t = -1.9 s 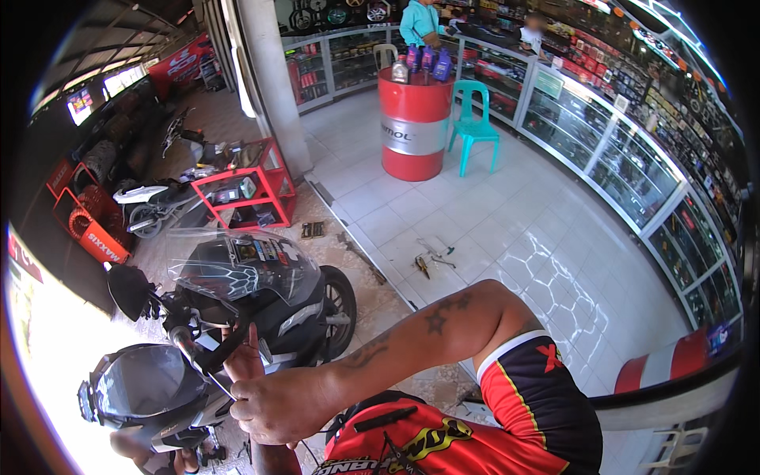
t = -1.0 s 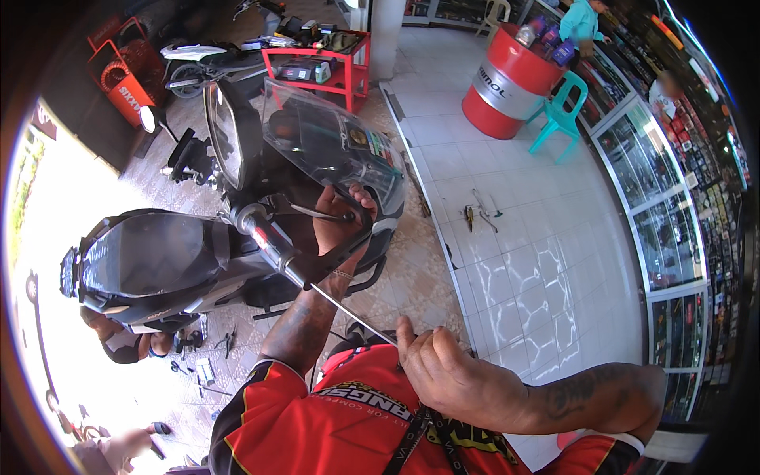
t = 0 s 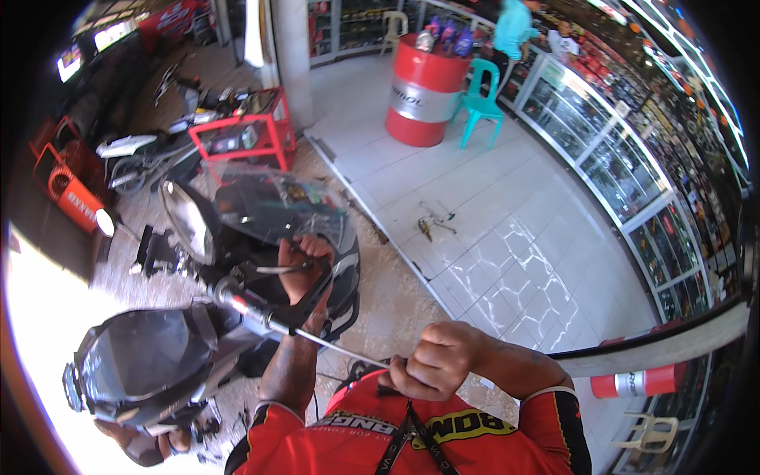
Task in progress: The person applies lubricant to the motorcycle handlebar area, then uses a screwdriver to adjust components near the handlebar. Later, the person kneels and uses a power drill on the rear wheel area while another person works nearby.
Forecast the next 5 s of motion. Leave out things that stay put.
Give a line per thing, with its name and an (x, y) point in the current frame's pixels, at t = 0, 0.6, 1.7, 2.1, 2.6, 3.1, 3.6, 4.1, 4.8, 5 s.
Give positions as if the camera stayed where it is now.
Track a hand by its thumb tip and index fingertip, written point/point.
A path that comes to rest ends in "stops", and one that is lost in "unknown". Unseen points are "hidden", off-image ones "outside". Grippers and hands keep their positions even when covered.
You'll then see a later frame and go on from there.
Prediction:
T-handle wrench with teal grip: (354, 355) (355, 354) (355, 356) (352, 350) (463, 269) (424, 295) (325, 401) (328, 417) (315, 421) (310, 419)
left hand: (281, 240)/(294, 243) (286, 238)/(298, 240) (284, 236)/(299, 240) (283, 238)/(298, 241) (282, 244)/(297, 236) (286, 291)/(293, 280) (323, 403)/(342, 398) (324, 411)/(336, 416) (303, 413)/(311, 417) (305, 413)/(314, 418)
right hand: (387, 374)/(402, 362) (393, 367)/(404, 357) (394, 365)/(413, 364) (393, 371)/(415, 359) (471, 294)/(469, 292) (435, 356)/(431, 332) (392, 411)/(363, 400) (292, 335)/(289, 307) (247, 432)/(249, 414) (235, 439)/(232, 422)

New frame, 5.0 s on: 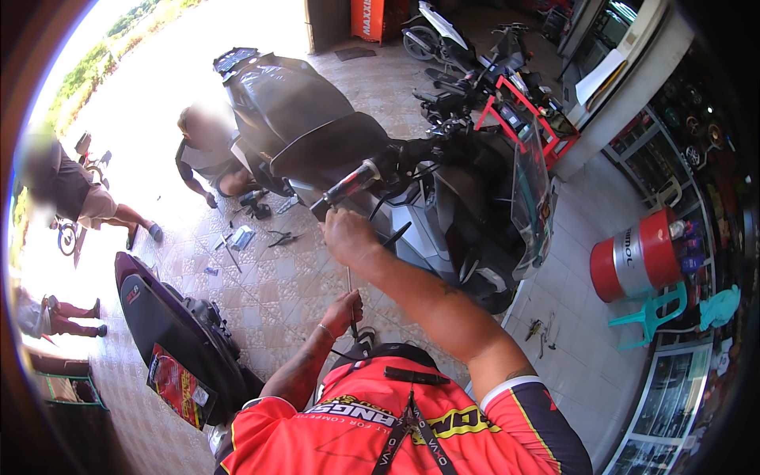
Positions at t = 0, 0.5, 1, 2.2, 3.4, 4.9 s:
T-handle wrench with teal grip: (351, 297) (345, 292) (336, 290) hidden (567, 387) (570, 136)
scooter handlebar with mirrors and lever guards: (427, 150) (429, 155) (436, 152) (436, 113) stops
left hand: (357, 290)/(355, 301) (352, 292)/(351, 300) (343, 289)/(342, 297) (456, 341)/(452, 347) (551, 275)/(542, 273) (527, 201)/(517, 208)
right hand: (320, 227)/(337, 220) (302, 203)/(337, 204) (306, 200)/(336, 194) (464, 337)/(462, 330) (566, 392)/(564, 394) (569, 142)/(572, 147)

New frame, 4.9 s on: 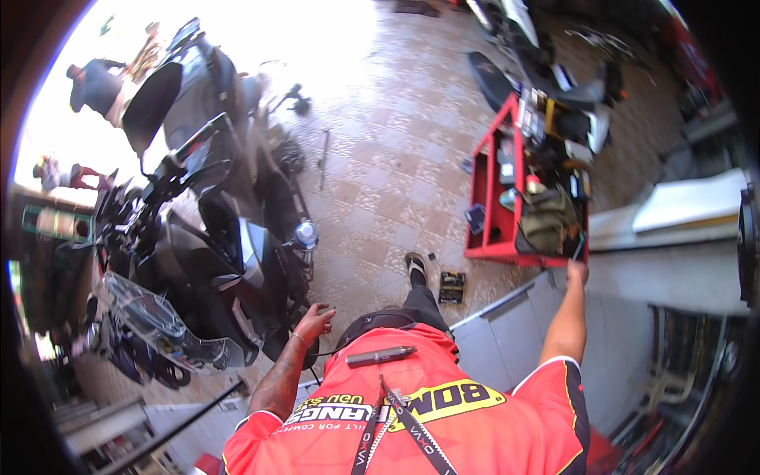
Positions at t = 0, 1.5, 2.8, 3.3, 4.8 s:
left hand: (333, 311)/(328, 306) (330, 153)/(325, 167) (306, 68)/(305, 81) (308, 43)/(308, 55) (313, 48)/(313, 58)
right hand: (567, 258)/(570, 266) (449, 125)/(453, 125) (374, 35)/(379, 38) (319, 11)/(322, 13) (270, 75)/(272, 77)

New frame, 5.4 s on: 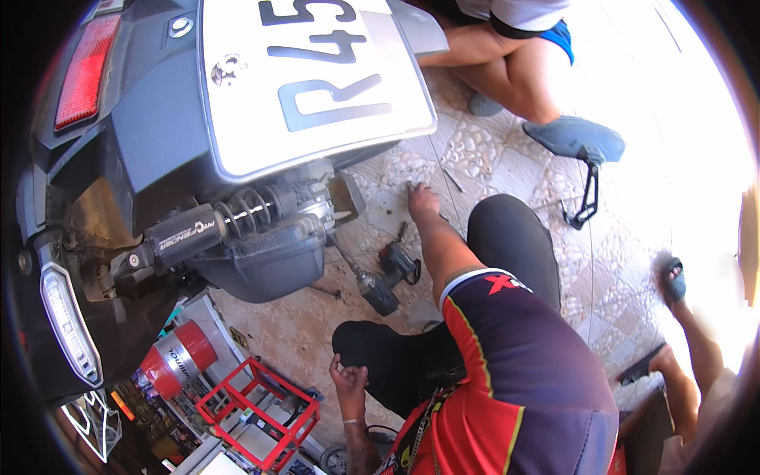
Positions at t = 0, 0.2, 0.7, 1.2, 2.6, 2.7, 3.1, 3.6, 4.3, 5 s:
small silver wrench: (411, 188) (413, 183) (369, 190) (371, 180) (343, 181) (397, 190) (411, 190) (436, 192) (629, 406) hidden
left hand: (365, 368)/(339, 355) (364, 364)/(334, 353) (368, 355)/(333, 345) (364, 357)/(330, 352) (362, 359)/(323, 357) (363, 360)/(324, 358) (364, 356)/(326, 354) (356, 399)/(329, 380) outside/(369, 469) outside/(437, 455)
right hand: (415, 191)/(419, 187) (415, 188)/(417, 184) (372, 200)/(372, 191) (331, 190)/(336, 186) (344, 191)/(349, 187) (366, 178)/(371, 178) (401, 173)/(411, 168) (455, 210)/(458, 205) (624, 414)/(628, 407) (645, 430)/(645, 425)

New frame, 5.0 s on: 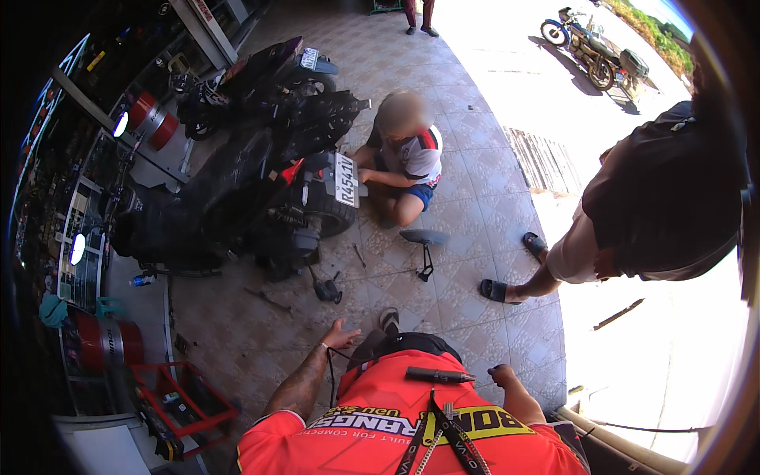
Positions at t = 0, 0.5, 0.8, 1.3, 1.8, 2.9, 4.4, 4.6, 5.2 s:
left hand: (360, 332)/(343, 320) (352, 316)/(340, 307) (346, 310)/(334, 303) (344, 314)/(329, 311) (381, 295)/(359, 295) (374, 268)/(353, 273) (466, 248)/(442, 242) (467, 226)/(448, 244) (446, 188)/(431, 197)
right hand: (488, 371)/(491, 375) (461, 307)/(466, 308) (427, 277)/(431, 277) (465, 291)/(469, 293) (493, 245)/(497, 248) (502, 228)/(505, 234) (450, 169)/(445, 167) (424, 164)/(424, 165) (353, 193)/(345, 188)

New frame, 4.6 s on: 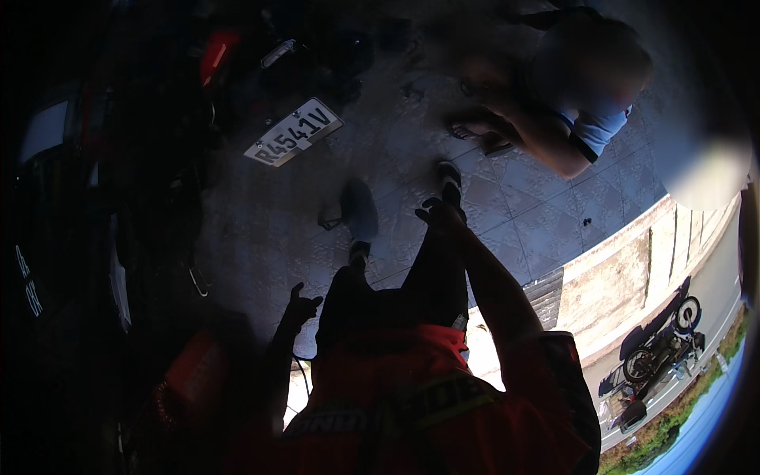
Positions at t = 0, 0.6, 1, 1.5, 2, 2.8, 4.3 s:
rear brake caliper: hidden (354, 93) (341, 86) (356, 102) (352, 101) (349, 104) (340, 103)
left hand: (317, 307)/(302, 283) (382, 258)/(365, 239) (373, 217)/(338, 213) (370, 175)/(342, 171) (359, 131)/(337, 122) (354, 116)/(344, 111) (344, 119)/(337, 114)
right hand: (417, 215)/(426, 207) (362, 105)/(374, 86) (340, 93)/(344, 76) (344, 93)/(350, 102) (338, 85)/(345, 104) (350, 84)/(361, 108) (333, 114)/(344, 92)

